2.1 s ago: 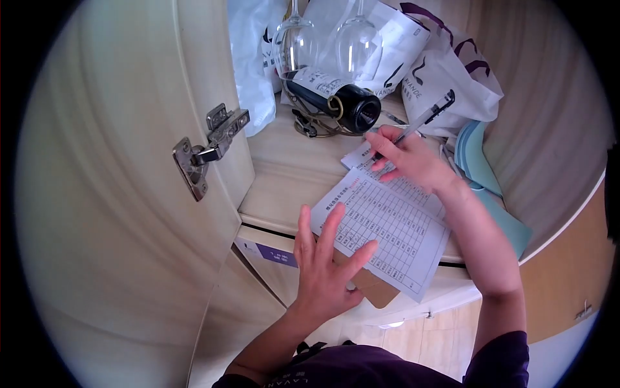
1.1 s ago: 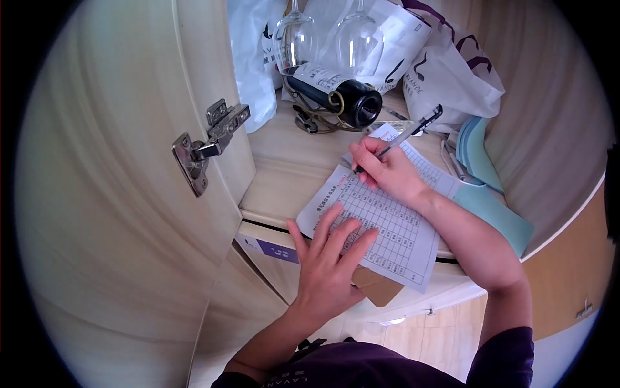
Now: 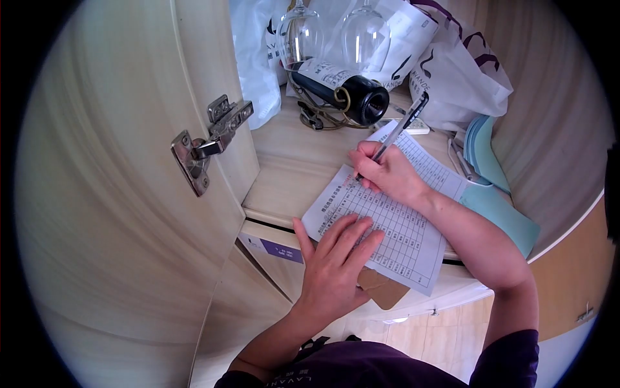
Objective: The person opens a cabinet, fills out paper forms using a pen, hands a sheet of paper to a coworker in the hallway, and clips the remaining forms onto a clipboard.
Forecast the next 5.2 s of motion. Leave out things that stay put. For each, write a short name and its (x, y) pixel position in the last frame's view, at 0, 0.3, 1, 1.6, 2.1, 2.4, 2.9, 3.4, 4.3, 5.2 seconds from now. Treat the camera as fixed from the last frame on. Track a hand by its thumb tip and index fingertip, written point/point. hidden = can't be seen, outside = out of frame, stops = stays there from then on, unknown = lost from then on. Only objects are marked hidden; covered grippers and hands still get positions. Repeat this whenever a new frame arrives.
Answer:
black and clear pen: (393, 136) (399, 134) (395, 133) (405, 159) (450, 171) (450, 171) (450, 171) (450, 171) hidden hidden
white paper form: (378, 229) (377, 228) (377, 228) (381, 225) (340, 188) (344, 190) (397, 314) (489, 357) outside (533, 274)
green paper form: hidden hidden hidden hidden hidden hidden (371, 222) (423, 329) (467, 304) (472, 214)
brown cardboard piece: (381, 286) (381, 286) (381, 286) (380, 282) (343, 234) (337, 232) (324, 186) (324, 186) hidden hidden
left hand: (365, 276)/(378, 238) (364, 276)/(379, 238) (361, 275)/(378, 238) (361, 276)/(376, 236) (324, 250)/(337, 189) (336, 260)/(343, 204) (414, 343)/(424, 306) (459, 367)/(458, 355) (515, 307)/(510, 306) (512, 200)/(509, 201)
right hand: (352, 158)/(359, 175) (359, 150)/(364, 168) (356, 156)/(363, 170) (415, 131)/(413, 126) (402, 248)/(380, 194) (399, 226)/(383, 202) (453, 354)/(462, 345) (518, 363)/(515, 363) outside (535, 268)/(534, 269)

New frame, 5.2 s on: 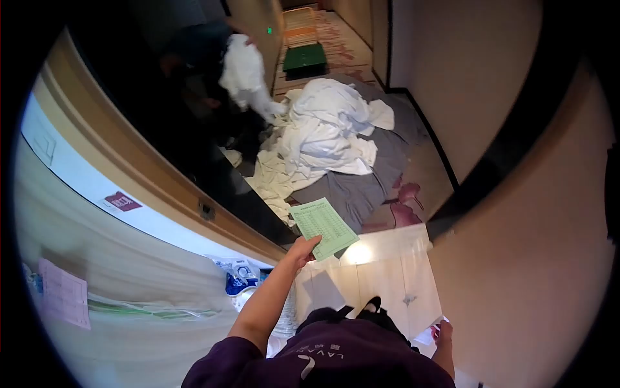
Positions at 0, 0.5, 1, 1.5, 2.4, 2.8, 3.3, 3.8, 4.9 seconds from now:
white paper form: (433, 331) (449, 225) (430, 191) (416, 135) (402, 125) (327, 124) (306, 225) (132, 306) hidden
green paper form: (324, 228) (292, 159) (284, 130) (289, 117) (302, 110) stops
left hand: (320, 237)/(322, 236) (295, 140)/(295, 144) (292, 101)/(292, 106) (302, 85)/(303, 89) (323, 109)/(325, 111) (331, 138)/(331, 139) (322, 248)/(323, 244) outside/(174, 380) unknown
right hand: (442, 320)/(440, 320) (452, 227)/(450, 232) (439, 183)/(439, 185) (429, 133)/(429, 136) (407, 120)/(409, 123) (343, 135)/(334, 131) (313, 204)/(288, 189) (127, 287)/(119, 287) unknown

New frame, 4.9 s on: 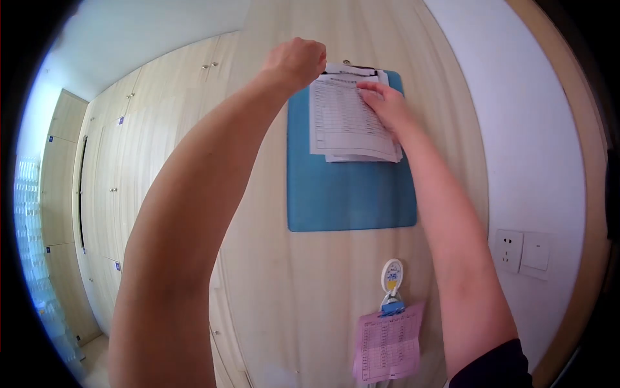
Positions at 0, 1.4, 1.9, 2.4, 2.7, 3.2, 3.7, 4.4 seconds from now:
left hand: (318, 60)/(318, 60) (363, 114)/(361, 96) (358, 180)/(351, 157) outside unknown
right hand: (364, 94)/(359, 88) (373, 93)/(378, 85) (381, 178)/(383, 167) (389, 235)/(390, 224) outside/(424, 378) unknown

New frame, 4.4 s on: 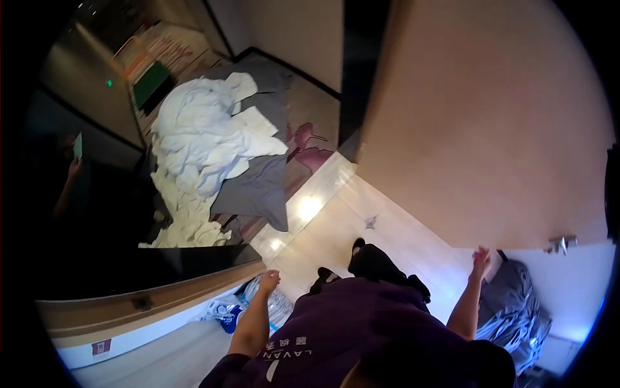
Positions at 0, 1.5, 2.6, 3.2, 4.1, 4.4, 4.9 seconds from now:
left hand: (277, 271)/(279, 272) (206, 75)/(207, 77) (159, 57)/(160, 59) (157, 48)/(158, 51) (147, 31)/(147, 32) (145, 42)/(145, 43) (135, 42)/(135, 44)
right hand: (489, 248)/(480, 246) (287, 45)/(289, 48) (190, 27)/(191, 29) (173, 19)/(173, 20) (173, 21)/(175, 21) (167, 21)/(169, 21) (147, 30)/(148, 31)

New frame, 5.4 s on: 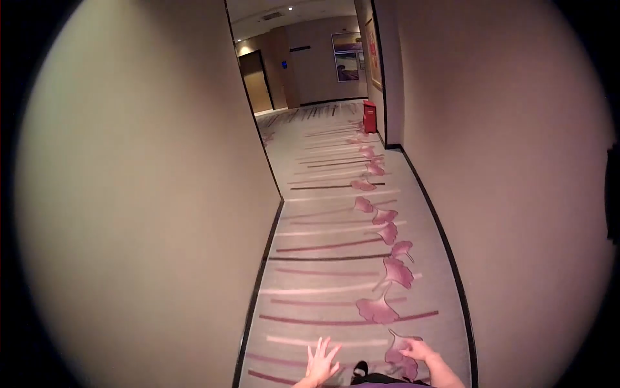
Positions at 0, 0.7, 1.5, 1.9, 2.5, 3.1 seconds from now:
left hand: (338, 363)/(338, 346) (309, 186)/(308, 176) (301, 137)/(297, 133) (309, 113)/(309, 112) (301, 129)/(298, 130) (314, 103)/(313, 102)
right hand: (400, 354)/(402, 342) (327, 177)/(326, 172) (313, 114)/(312, 107) (325, 116)/(326, 116) (322, 96)/(322, 95) (329, 97)/(330, 97)

